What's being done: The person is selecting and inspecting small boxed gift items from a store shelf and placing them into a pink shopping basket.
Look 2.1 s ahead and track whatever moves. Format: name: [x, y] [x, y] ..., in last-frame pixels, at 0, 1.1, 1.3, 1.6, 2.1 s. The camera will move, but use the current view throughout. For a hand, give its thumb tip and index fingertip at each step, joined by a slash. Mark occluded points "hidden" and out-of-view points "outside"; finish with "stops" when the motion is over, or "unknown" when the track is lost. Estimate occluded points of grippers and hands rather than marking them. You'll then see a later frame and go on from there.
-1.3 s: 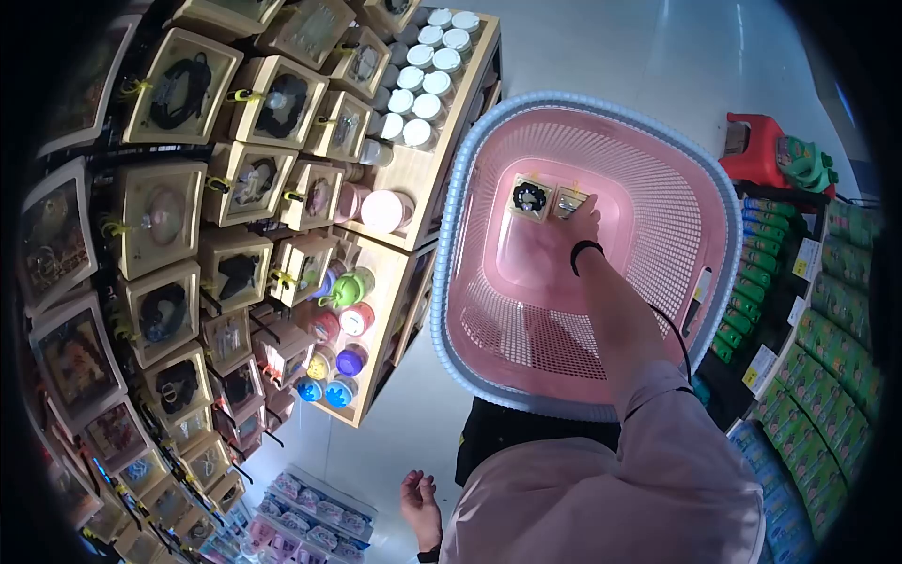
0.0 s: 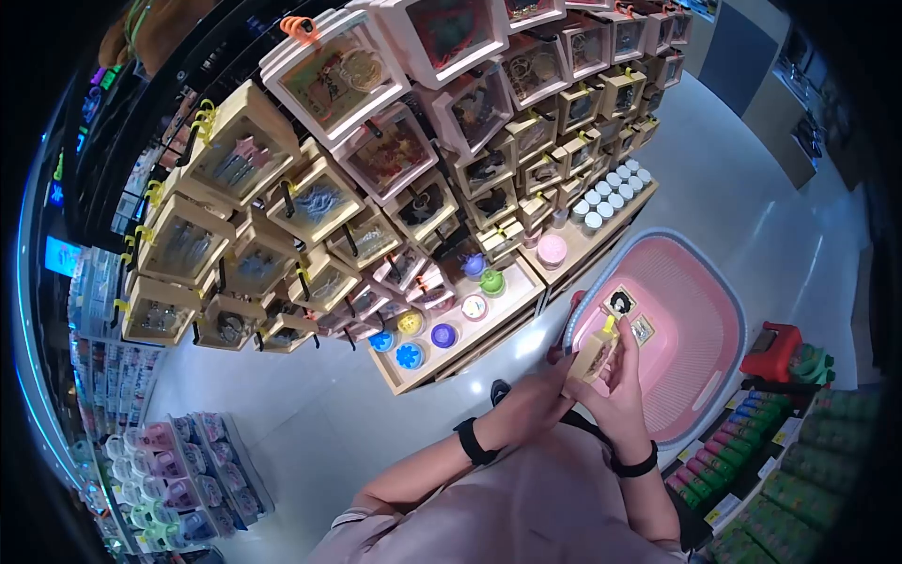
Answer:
small wooden gift box with pink hair clips: [596, 358] [536, 368] [528, 357] [535, 363] [582, 403]
left hand: [578, 401]/[576, 351] [518, 398]/[526, 362] [514, 387]/[520, 356] [525, 401]/[520, 363] [547, 432]/[570, 409]
right hand: [573, 383]/[620, 319] [576, 365]/[570, 344] [563, 378]/[557, 353] [562, 384]/[555, 360] [584, 396]/[570, 374]

